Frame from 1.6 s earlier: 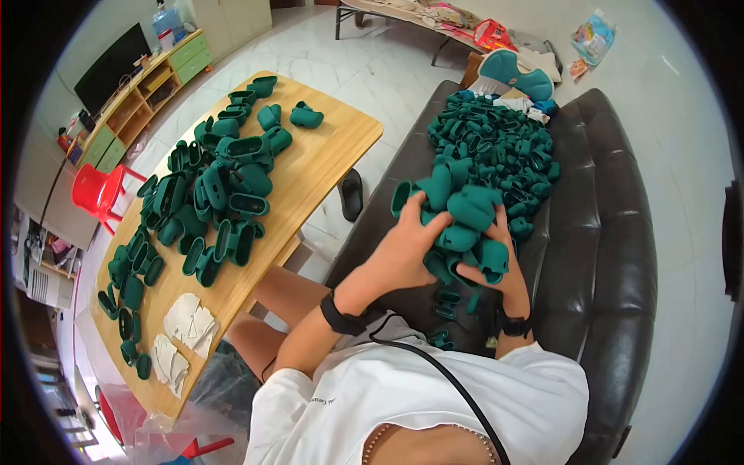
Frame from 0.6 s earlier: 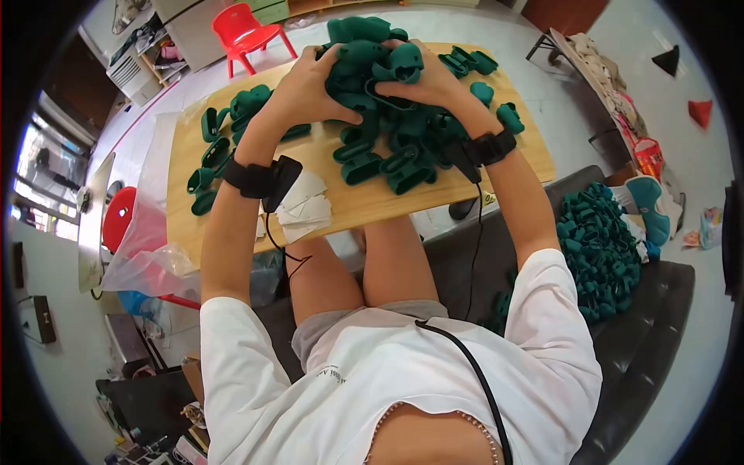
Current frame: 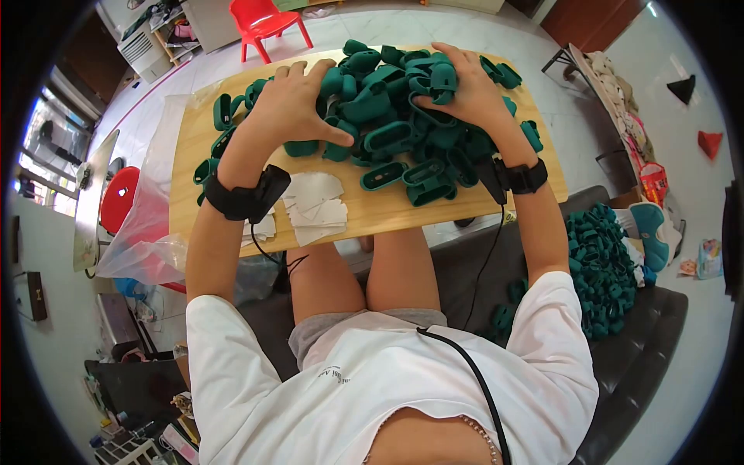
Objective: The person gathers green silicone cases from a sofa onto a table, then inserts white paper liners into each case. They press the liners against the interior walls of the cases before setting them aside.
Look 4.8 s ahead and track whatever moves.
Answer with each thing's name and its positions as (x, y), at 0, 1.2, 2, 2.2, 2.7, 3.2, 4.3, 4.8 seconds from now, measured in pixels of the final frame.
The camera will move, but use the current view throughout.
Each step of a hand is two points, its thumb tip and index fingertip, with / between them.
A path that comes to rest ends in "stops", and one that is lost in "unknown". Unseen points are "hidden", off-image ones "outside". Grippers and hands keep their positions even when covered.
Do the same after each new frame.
bunch of green silicone cases: (381, 87) (409, 89) hidden hidden hidden hidden hidden hidden
left hand: (341, 136)/(331, 64) (391, 53)/(385, 56) (512, 246)/(525, 206) (543, 317)/(558, 293) (485, 336)/(497, 333) (470, 353)/(493, 348) (510, 313)/(542, 294) (527, 295)/(558, 263)
right hand: (419, 97)/(433, 44) (476, 66)/(478, 61) (468, 376)/(504, 375) (474, 378)/(493, 381) (484, 378)/(484, 377) (446, 384)/(425, 392) (507, 360)/(528, 362) (545, 326)/(570, 331)

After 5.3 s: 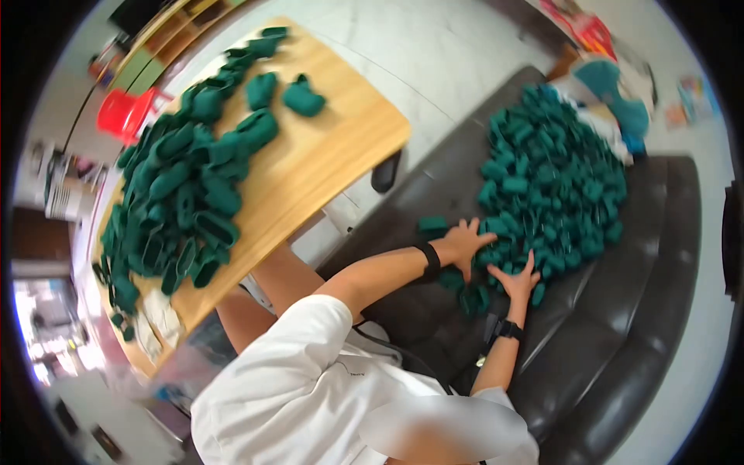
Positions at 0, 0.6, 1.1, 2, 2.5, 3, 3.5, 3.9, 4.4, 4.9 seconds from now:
bunch of green silicone cases: (494, 258) (497, 282) (539, 276) (258, 93) (280, 107) hidden hidden hidden hidden hidden
small bunch of green silicone cases: hidden hidden (410, 352) (410, 352) (434, 331) (448, 318) (445, 323) stops
left hand: (464, 280)/(496, 234) (472, 298)/(501, 272) (507, 290)/(554, 258) (223, 93)/(237, 58) (297, 229)/(287, 202) (306, 215)/(297, 192) (359, 266)/(372, 243) (429, 248)/(443, 224) (429, 313)/(456, 290) (424, 331)/(452, 309)
right hand: (490, 269)/(533, 249) (475, 302)/(500, 277) (506, 293)/(544, 260) (291, 100)/(316, 62) (335, 89)/(362, 65) (453, 316)/(472, 300) (458, 331)/(463, 327) (426, 345)/(436, 334) (488, 323)/(506, 306) (444, 336)/(459, 310)

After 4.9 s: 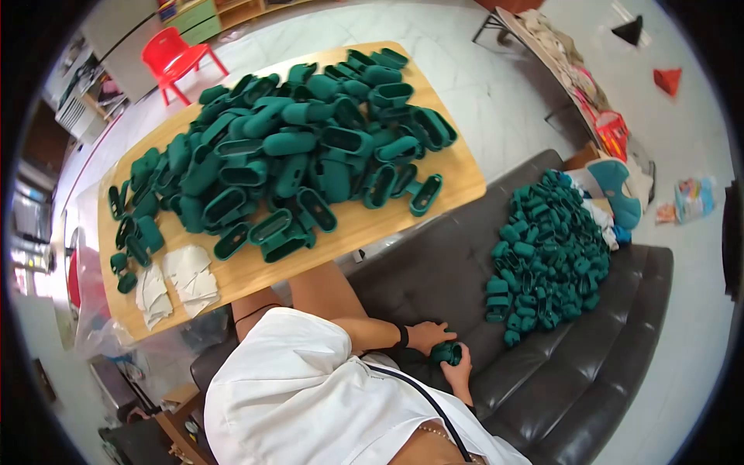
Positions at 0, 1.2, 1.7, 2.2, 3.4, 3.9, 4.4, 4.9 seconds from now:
small bunch of green silicone cases: (446, 352) (105, 180) (122, 208) (124, 219) hidden hidden hidden hidden
heap of green silicone cases: (549, 253) (549, 253) (549, 253) (549, 253) (534, 289) (560, 273) (560, 266) (550, 271)
left hand: (425, 355)/(454, 340) (91, 168)/(74, 166) (104, 192)/(107, 198) (99, 211)/(105, 208) (120, 225)/(106, 183) (465, 364)/(491, 324) (532, 264)/(534, 230) (503, 299)/(521, 277)
right hand: (440, 363)/(457, 342) (111, 211)/(93, 182) (138, 217)/(113, 188) (140, 218)/(115, 200) (521, 314)/(552, 292) (539, 315)/(555, 308) (562, 277)/(581, 271) (540, 309)/(554, 302)

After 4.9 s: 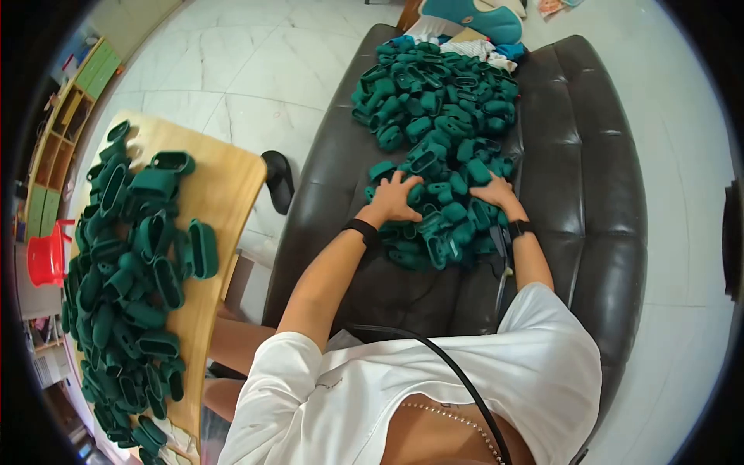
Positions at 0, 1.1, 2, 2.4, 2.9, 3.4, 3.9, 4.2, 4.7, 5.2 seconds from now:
heap of green silicone cases: (439, 157) (427, 104) (422, 242) (424, 347) (425, 377) (411, 379) (404, 432) (418, 410) (432, 380) (433, 376)
left hand: (415, 218)/(420, 180) (348, 211)/(321, 179) (349, 214)/(323, 180) (368, 296)/(360, 241) (395, 325)/(390, 267) (388, 324)/(379, 276) (367, 340)/(357, 297) (365, 342)/(354, 301) (360, 334)/(348, 297) (362, 345)/(354, 297)
right hand: (468, 194)/(482, 171) (336, 110)/(338, 86) (455, 336)/(453, 303) (459, 366)/(486, 320) (448, 361)/(458, 346) outside (399, 405)/(408, 387) (391, 404)/(399, 385) (403, 408)/(414, 387) (426, 378)/(465, 359)

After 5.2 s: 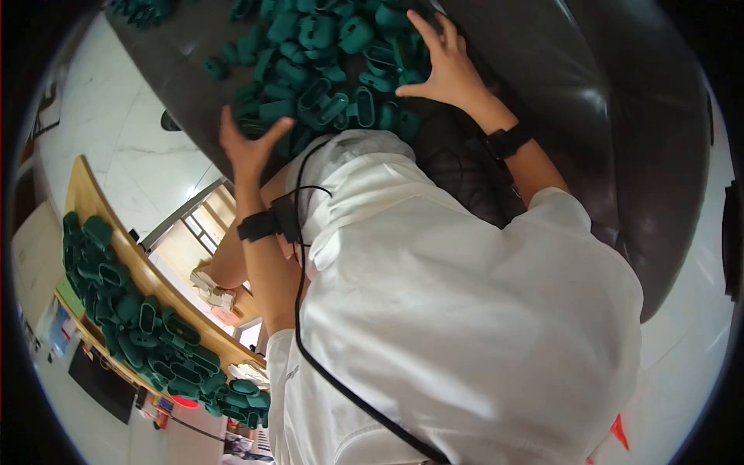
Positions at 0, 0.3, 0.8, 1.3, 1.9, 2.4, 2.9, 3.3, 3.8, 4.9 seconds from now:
heap of green silicone cases: (331, 64) (306, 37) (140, 27) stops
bunch of green silicone cases: (337, 99) (333, 88) (355, 69) (312, 71) (211, 447) (224, 416) (230, 421) (222, 419) stops
left hand: (293, 124)/(241, 101) (336, 126)/(289, 70) (354, 95)/(346, 50) (303, 94)/(272, 38) (224, 446)/(211, 462) (242, 412)/(233, 440) (253, 427)/(254, 451) (253, 396)/(249, 408) (252, 442)/(251, 448) (319, 407)/(320, 407)
right hand: (402, 86)/(409, 23) (378, 95)/(362, 41) (378, 100)/(346, 59) (367, 81)/(285, 33) (212, 434)/(202, 443) (218, 406)/(208, 421) (215, 408)/(201, 424) (210, 404)/(186, 406) (178, 412)/(169, 413) (144, 444)/(145, 454)

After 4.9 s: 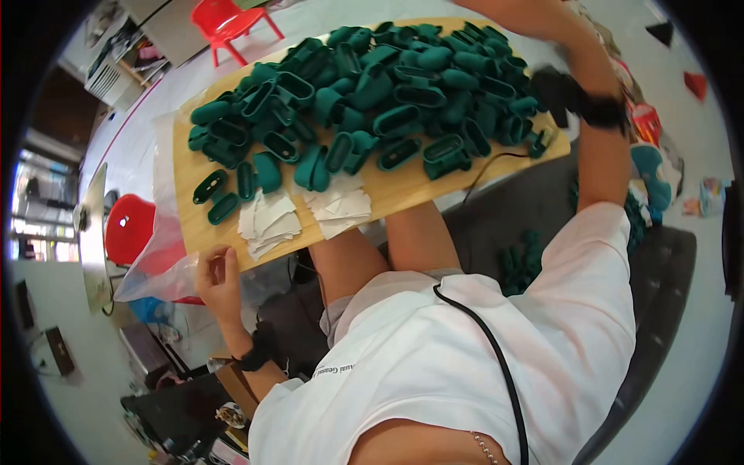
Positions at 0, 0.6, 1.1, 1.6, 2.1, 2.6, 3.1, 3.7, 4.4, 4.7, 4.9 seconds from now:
clear plastic bag: (157, 256) (157, 256) (168, 244) (156, 248) (158, 260) stops
green silicone case: (312, 169) (312, 169) (312, 169) (312, 169) (312, 169) (322, 166) (298, 197) (357, 274) (320, 261) (317, 246) (314, 229)
white paper liner: hidden hidden hidden hidden hidden hidden hidden (327, 190) (321, 190) (317, 189) (324, 205)
left hand: (227, 250)/(223, 251) (240, 259)/(233, 257) (132, 218)/(123, 218) (117, 176)/(103, 170) (329, 215)/(312, 205) (310, 185)/(309, 160) (297, 226)/(288, 208) (360, 306)/(341, 248) (336, 300)/(308, 264) (336, 279)/(305, 247) (339, 263)/(307, 231)
right hand: (449, 4)/outside (544, 143)/(545, 134) (540, 141)/(551, 131) (522, 144)/(524, 127) (370, 163)/(346, 154) (364, 173)/(346, 165) (343, 218)/(334, 179) (360, 249)/(338, 244) (344, 187)/(341, 185) (339, 174)/(331, 169) (352, 201)/(341, 198)

